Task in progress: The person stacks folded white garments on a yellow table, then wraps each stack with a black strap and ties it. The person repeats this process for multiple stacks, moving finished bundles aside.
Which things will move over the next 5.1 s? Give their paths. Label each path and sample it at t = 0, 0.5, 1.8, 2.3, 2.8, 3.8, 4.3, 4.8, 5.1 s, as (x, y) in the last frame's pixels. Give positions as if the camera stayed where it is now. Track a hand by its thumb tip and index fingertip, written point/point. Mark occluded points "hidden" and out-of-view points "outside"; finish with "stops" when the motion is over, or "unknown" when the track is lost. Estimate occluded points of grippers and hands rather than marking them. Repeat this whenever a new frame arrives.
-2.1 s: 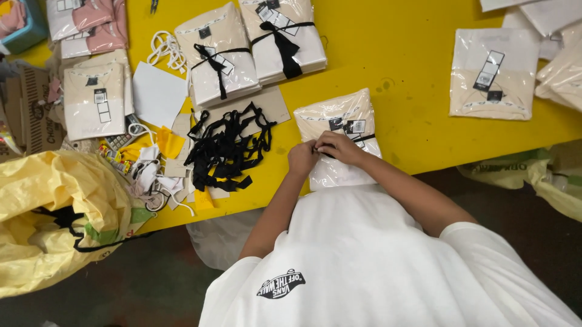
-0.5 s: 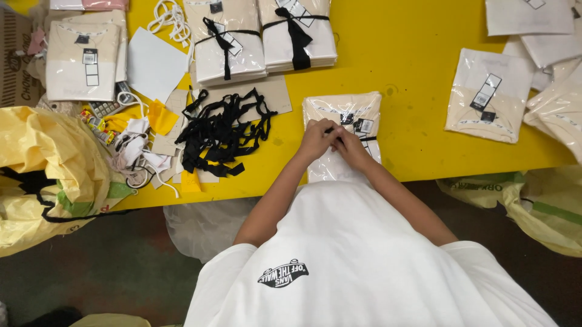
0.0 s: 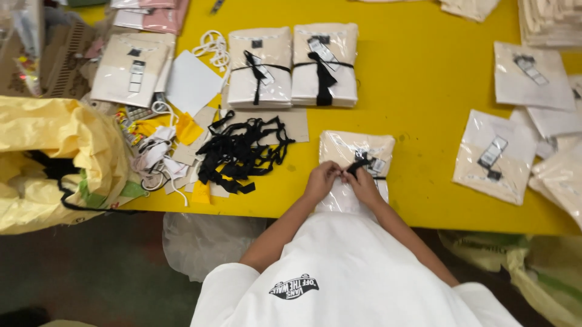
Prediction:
bundle of bagged cream and white garments: (355, 168) (357, 166) (350, 156) (358, 169) (352, 143) (304, 56) (270, 64) (276, 66) (276, 66)
black fabric strap: (355, 167) (353, 171) (339, 175) (353, 173) (322, 165) (293, 59) (256, 50) (264, 53) (264, 53)
black fabric strap: hidden hidden hidden hidden hidden hidden (259, 163) (306, 129) (339, 108)
left hand: (339, 173)/(341, 169) (341, 177)/(341, 176) (330, 168)/(332, 168) (330, 146)/(336, 147) (313, 135)/(308, 136) (194, 81)/(192, 71) (264, 159)/(257, 148) (302, 117)/(302, 117) (293, 108)/(292, 105)
right hand: (346, 173)/(347, 172) (344, 174)/(344, 171) (352, 174)/(350, 171) (384, 150)/(373, 149) (360, 168)/(371, 145) (334, 51)/(325, 51) (293, 60)/(304, 56) (303, 133)/(299, 127) (392, 105)/(389, 108)

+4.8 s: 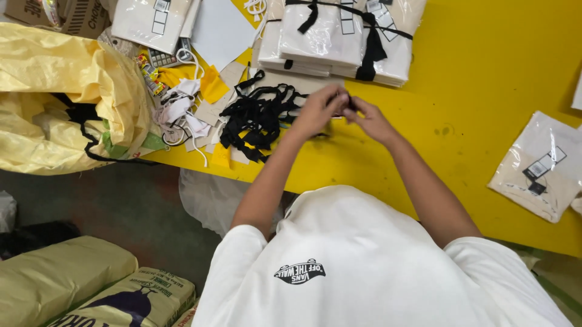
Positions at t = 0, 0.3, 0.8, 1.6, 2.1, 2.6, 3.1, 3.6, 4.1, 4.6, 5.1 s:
black fabric strap: (344, 104) (413, 107) (458, 185) (463, 192) outside stops
bagged cream and white garment: (538, 166) (538, 166) (538, 166) outside (452, 184) (436, 163) (445, 169) (436, 186) (433, 201) hidden hidden
bagged cream and white garment: outside outside outside hidden hidden outside outside (518, 152) (495, 150) (439, 171) (432, 174)
left hand: (348, 98)/(347, 97) (347, 94)/(345, 90) (357, 155)/(354, 155) (369, 183)/(375, 162) (421, 178)/(416, 155) (431, 193)/(420, 163) (425, 177)/(416, 159) (428, 171)/(421, 164) (405, 158)/(419, 158) (401, 176)/(388, 159) (376, 175)/(379, 158)
right hand: (343, 113)/(340, 106) (457, 99)/(452, 101) (505, 187)/(511, 188) outside (450, 153)/(446, 121) outside outside (533, 168)/(534, 152) (502, 185)/(505, 171) outside (581, 227)/(570, 229)

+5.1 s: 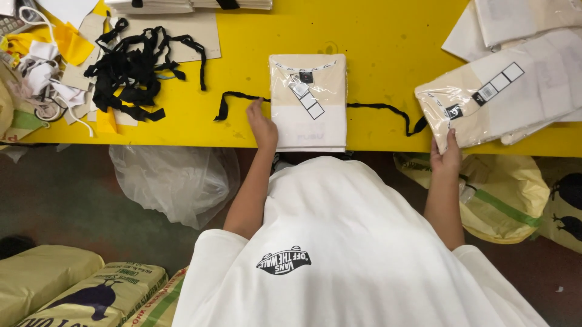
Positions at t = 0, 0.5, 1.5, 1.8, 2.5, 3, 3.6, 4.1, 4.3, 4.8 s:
bagged cream and white garment: (486, 95) (449, 68) (307, 101) (309, 100) (306, 106) (321, 113) hidden hidden hidden hidden
bagged cream and white garment: hidden (506, 103) (506, 103) (506, 103) (491, 104) (459, 47) (308, 106) stops
bagged cream and white garment: hidden hidden outside outside outside outside outside outside outside (549, 85)
left hand: (264, 117)/(260, 98) (281, 102)/(269, 84) (288, 96)/(269, 90) (285, 100)/(267, 94) (285, 109)/(266, 106) (350, 90)/(336, 35) (285, 104)/(273, 99) (274, 106)/(266, 103) (276, 103)/(263, 99) (263, 98)/(253, 94)
right hand: (454, 128)/(451, 133) (453, 115)/(448, 109) (337, 102)/(346, 87) (330, 108)/(349, 98) (451, 119)/(466, 146) (455, 78)/(472, 62) (332, 108)/(340, 96) (331, 110)/(348, 98) (340, 102)/(353, 97) (522, 109)/(505, 116)

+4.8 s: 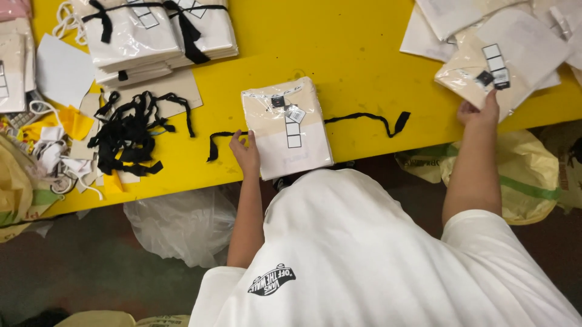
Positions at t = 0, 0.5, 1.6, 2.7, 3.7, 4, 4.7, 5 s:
bagged cream and white garment: (502, 62) (436, 43) (276, 149) (455, 95) (444, 95) (446, 95) (450, 101) (458, 96)
left hand: (248, 132)/(240, 130) (252, 101)/(214, 76) (273, 128)/(254, 128) (296, 121)/(257, 109) (295, 124)/(258, 111) (293, 125)/(257, 112) (294, 125)/(257, 112) (262, 120)/(253, 129)
right hand: (496, 87)/(483, 96) (451, 50)/(465, 31) (313, 116)/(325, 104) (332, 127)/(325, 122) (316, 133)/(324, 118) (315, 131)/(324, 115) (318, 132)/(326, 115) (344, 102)/(342, 107)

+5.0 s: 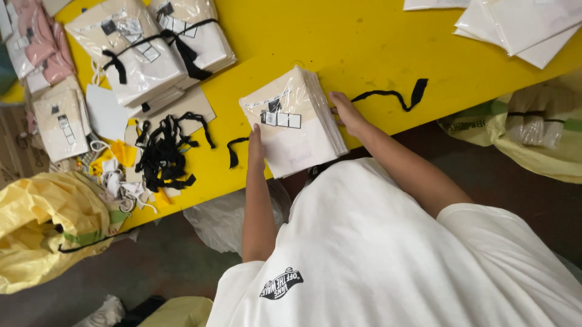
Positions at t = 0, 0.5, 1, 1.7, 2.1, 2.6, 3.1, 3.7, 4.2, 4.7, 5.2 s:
bagged cream and white garment: (291, 123) (285, 118) (283, 121) (272, 127) (273, 125) (273, 123) (281, 117) (280, 110) (279, 110) (279, 111) (282, 115)
left hand: (253, 124)/(252, 133) (268, 121)/(256, 125) (275, 80)/(270, 74) (230, 110)/(219, 107) (244, 130)/(255, 135) (254, 116)/(239, 127) (269, 108)/(247, 120) (268, 106)/(250, 115) (268, 111)/(252, 117) (266, 113)/(253, 117) (266, 111)/(248, 122)
right hand: (328, 89)/(333, 93) (303, 105)/(311, 103) (317, 179)/(328, 165) (316, 147)/(347, 133) (294, 109)/(308, 115) (275, 104)/(300, 82) (289, 92)/(312, 79) (293, 83)/(307, 77) (294, 84)/(305, 77) (295, 85)/(304, 79) (294, 84)/(312, 81)

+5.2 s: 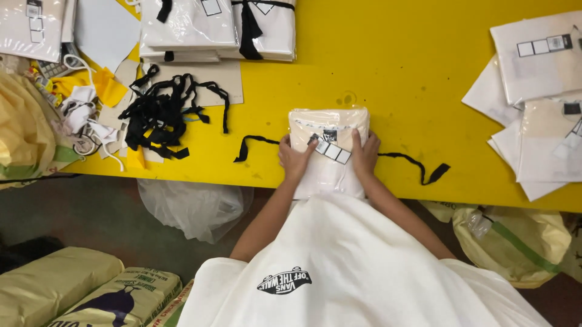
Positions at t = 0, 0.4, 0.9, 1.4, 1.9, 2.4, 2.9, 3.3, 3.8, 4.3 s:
black fabric strap: (396, 154) (396, 154) (396, 154) (396, 154) (396, 154) (396, 154) (396, 154) (294, 137) (393, 136) (384, 158)
bagged cream and white garment: (329, 152) (336, 174) (337, 217) (337, 208) (336, 216) (360, 186) (339, 160) stops
left hand: (317, 141)/(287, 136) (328, 169)/(298, 136) (312, 193)/(303, 179) (310, 185)/(307, 182) (312, 190)/(273, 151) (319, 137)/(300, 110) (314, 132)/(300, 125) (288, 142)/(289, 132) (253, 146)/(250, 150) (260, 161)/(253, 169)
right hand: (356, 130)/(367, 132) (347, 155)/(369, 127) (355, 177)/(374, 149) (354, 176)/(372, 148) (359, 177)/(375, 152) (382, 138)/(400, 118) (349, 122)/(366, 124) (392, 132)/(391, 127) (426, 137)/(421, 143) (416, 176)/(419, 188)

